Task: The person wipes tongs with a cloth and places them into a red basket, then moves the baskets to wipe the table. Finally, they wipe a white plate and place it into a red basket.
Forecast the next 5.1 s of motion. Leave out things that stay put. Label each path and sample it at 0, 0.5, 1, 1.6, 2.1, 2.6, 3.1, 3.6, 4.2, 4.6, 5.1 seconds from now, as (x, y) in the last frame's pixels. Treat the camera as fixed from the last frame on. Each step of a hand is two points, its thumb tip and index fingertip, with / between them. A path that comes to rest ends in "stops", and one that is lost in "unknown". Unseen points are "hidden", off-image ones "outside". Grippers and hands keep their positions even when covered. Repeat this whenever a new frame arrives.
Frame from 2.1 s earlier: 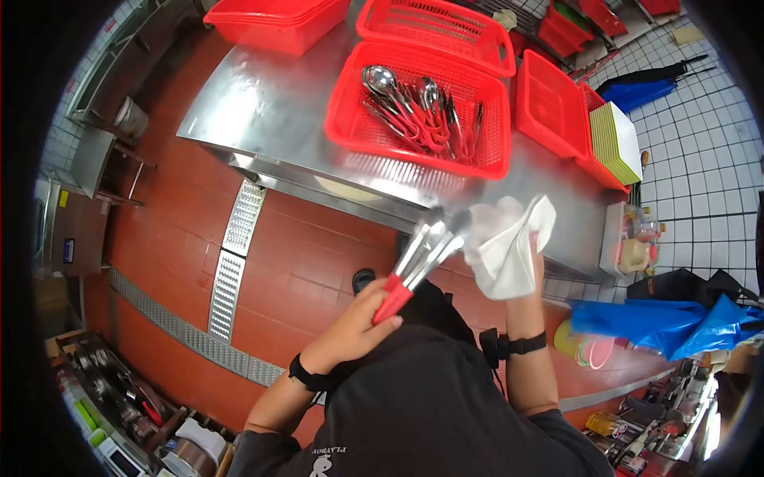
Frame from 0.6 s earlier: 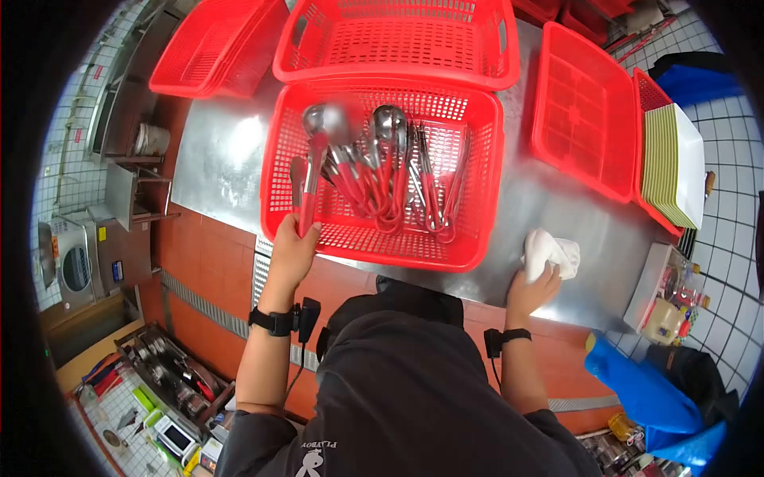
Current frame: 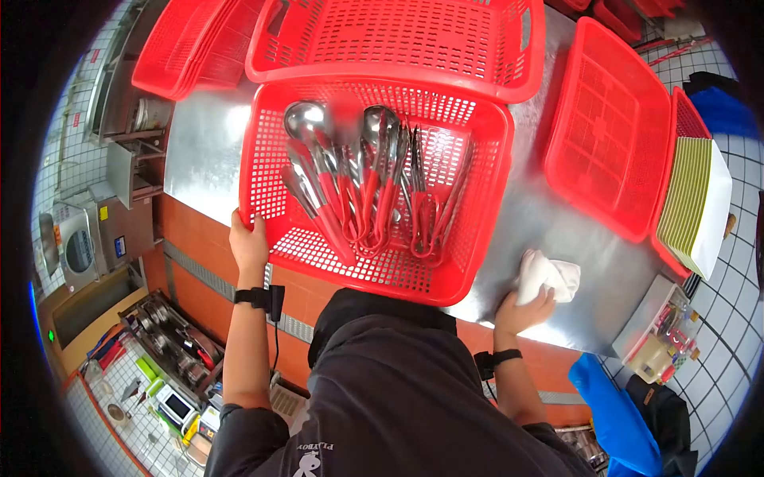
red-handled metal tongs: (321, 212) (322, 226) (290, 260) (251, 242) (222, 240) (197, 221) (190, 200) (176, 197) (160, 157) (151, 129) (157, 74)
white cloth: (548, 278) (557, 267) (569, 257) stops
red perforated basket of tongs: (375, 191) (369, 196) (320, 228) (257, 209) (218, 189) (202, 166) (198, 154) (176, 161) (174, 129) (165, 106) (167, 55)
left hand: (262, 216)/(249, 208) (256, 243)/(249, 236) (237, 279)/(231, 274) (202, 269)/(199, 263) (173, 250)/(173, 249) (152, 214)/(152, 212) (149, 168)/(152, 165) (134, 155)/(139, 149) (141, 117)/(147, 108) (140, 86)/(147, 79) (148, 41)/(155, 35)
right hand: (518, 294)/(544, 284) (530, 284)/(556, 273) (468, 246)/(496, 224) (294, 218)/(307, 202) (237, 189)/(244, 174) (227, 165)/(234, 151) (203, 167)/(208, 154) (165, 196)/(169, 196) (173, 168)/(178, 171) (164, 141)/(168, 144) (149, 94)/(154, 94)

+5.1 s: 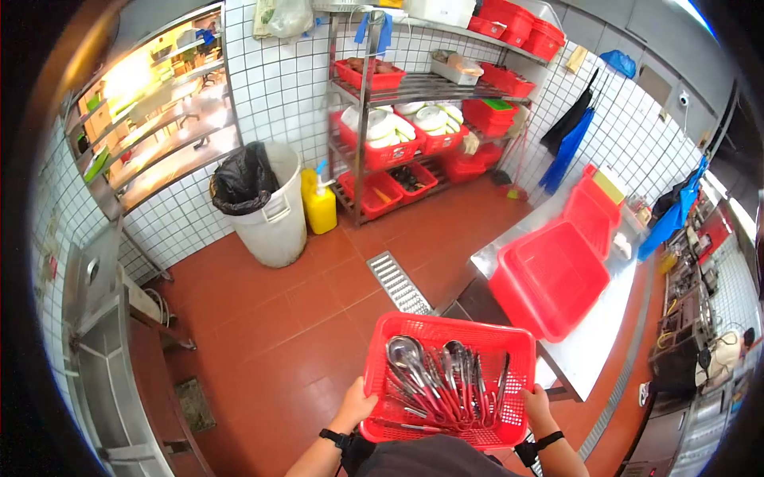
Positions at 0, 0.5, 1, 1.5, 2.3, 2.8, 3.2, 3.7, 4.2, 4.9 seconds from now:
red-handled metal tongs: (412, 427) (365, 352) (373, 263) (398, 195) (456, 162) (485, 153) (500, 145) (516, 103) (498, 98) (496, 95)
red perforated basket of tongs: (450, 379) (386, 309) (387, 226) (427, 171) (481, 156) (503, 144) (516, 137) (525, 95) (512, 95) (509, 91)
left hand: (376, 394)/(374, 382) (317, 332)/(320, 320) (328, 246)/(328, 239) (383, 171)/(386, 169) (449, 140)/(447, 139) (474, 139)/(471, 140) (491, 129)/(490, 128) (503, 91)/(502, 88) (493, 70)/(493, 66) (469, 70)/(466, 64)
right hand: (522, 392)/(522, 389) (453, 300)/(457, 308) (447, 226)/(452, 236) (478, 205)/(476, 211) (515, 192)/(514, 198) (535, 169)/(533, 172) (544, 167)/(542, 167) (552, 117)/(552, 118) (534, 112)/(535, 110) (531, 106)/(530, 105)

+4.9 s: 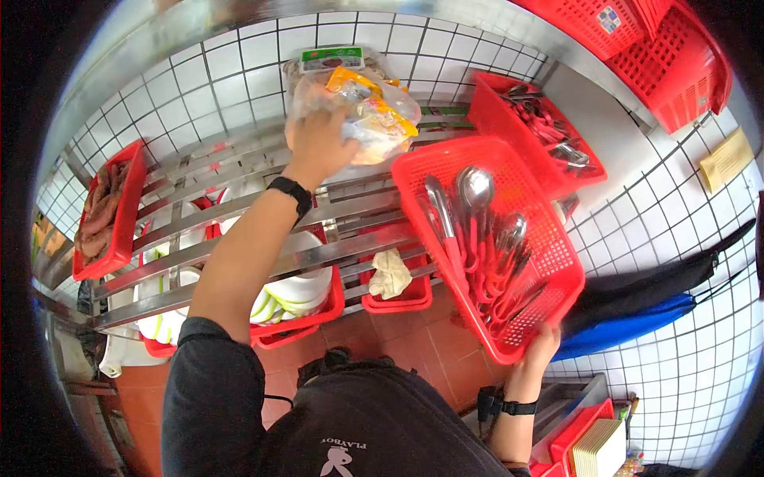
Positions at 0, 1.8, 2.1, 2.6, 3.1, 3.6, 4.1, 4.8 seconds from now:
red-handled metal tongs: (448, 233) hidden hidden hidden hidden hidden hidden (414, 127)
red perforated basket of tongs: (489, 244) (461, 151) stops
left hand: (348, 141)/(345, 113) (342, 159)/(335, 129) stops
right hand: (537, 322)/(544, 307) (464, 354)/(460, 346) outside outside outside outside outside/(653, 475) (582, 411)/(618, 381)

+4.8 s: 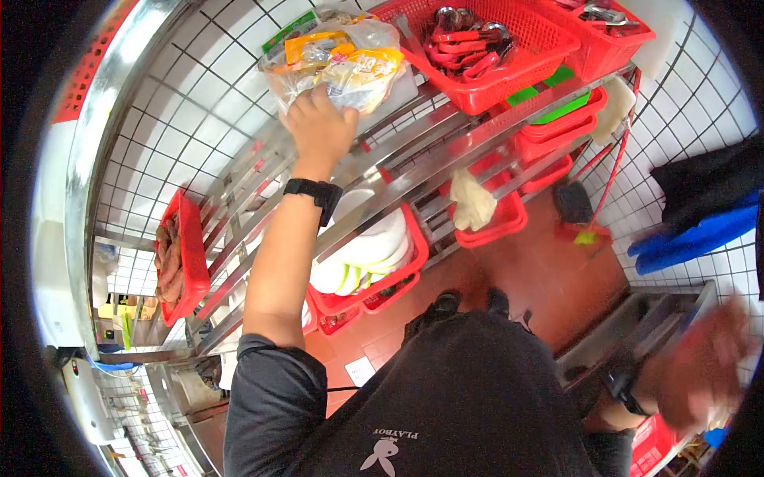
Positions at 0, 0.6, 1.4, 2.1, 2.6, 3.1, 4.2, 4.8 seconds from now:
left hand: (346, 109)/(319, 83) (383, 104)/(358, 60) (346, 66)/(315, 43) (346, 185)/(320, 161) (393, 428)/(391, 429) (392, 441)/(393, 440) (376, 467)/(382, 465) (363, 469)/(369, 464)
right hand: (680, 384)/(732, 336) (549, 374)/(546, 378) (554, 356)/(549, 361) (580, 338)/(579, 331) (556, 290)/(556, 291) (457, 337)/(459, 335) (303, 372)/(308, 369) (266, 428)/(270, 426)

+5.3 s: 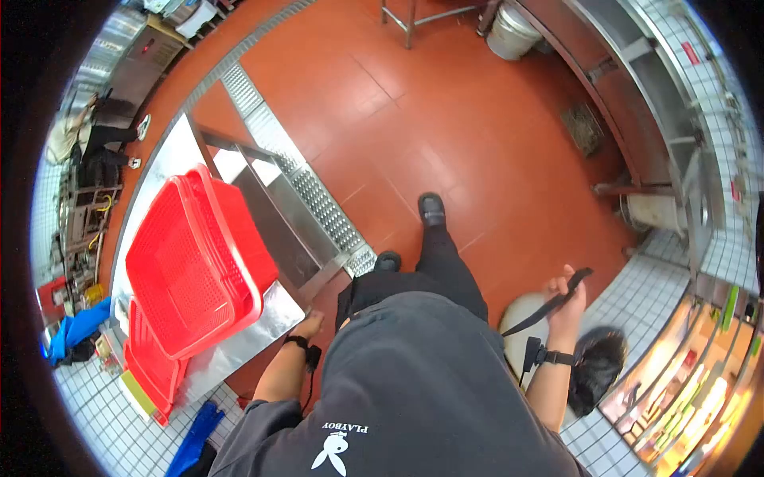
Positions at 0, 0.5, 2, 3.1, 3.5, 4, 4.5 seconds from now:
left hand: (321, 313)/(322, 321) (366, 283)/(365, 286) (245, 101)/(251, 106) (206, 117)/(213, 119) (150, 106)/(154, 109) (123, 127)/(129, 133) (107, 176)/(112, 182)
right hand: (579, 275)/(565, 267) (555, 3)/(540, 9) outside (193, 28)/(199, 26) (173, 54)/(177, 52) (132, 108)/(135, 106) (113, 143)/(115, 140)

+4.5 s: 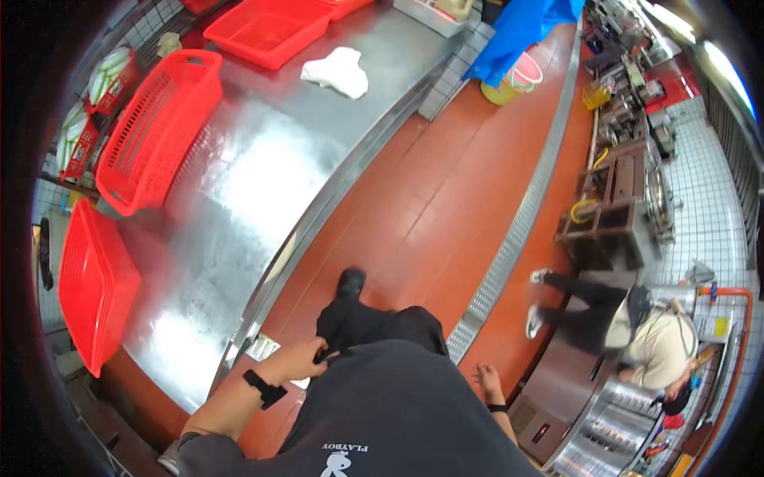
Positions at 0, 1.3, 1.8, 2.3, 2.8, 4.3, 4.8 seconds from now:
white cloth: (338, 72) (338, 72) (338, 72) (338, 72) (333, 65) (400, 74) (400, 75)
left hand: (327, 366)/(324, 348) (426, 325)/(430, 320) (388, 242)/(389, 235) (327, 209)/(325, 198) (302, 169)/(308, 172) (322, 60)/(333, 66) (325, 24)/(338, 40)
right hand: (478, 361)/(476, 364) (507, 233)/(505, 239) (509, 212)/(507, 215) (438, 118)/(436, 113) (355, 94)/(337, 80) (426, 79)/(418, 73) (422, 82)/(417, 77)

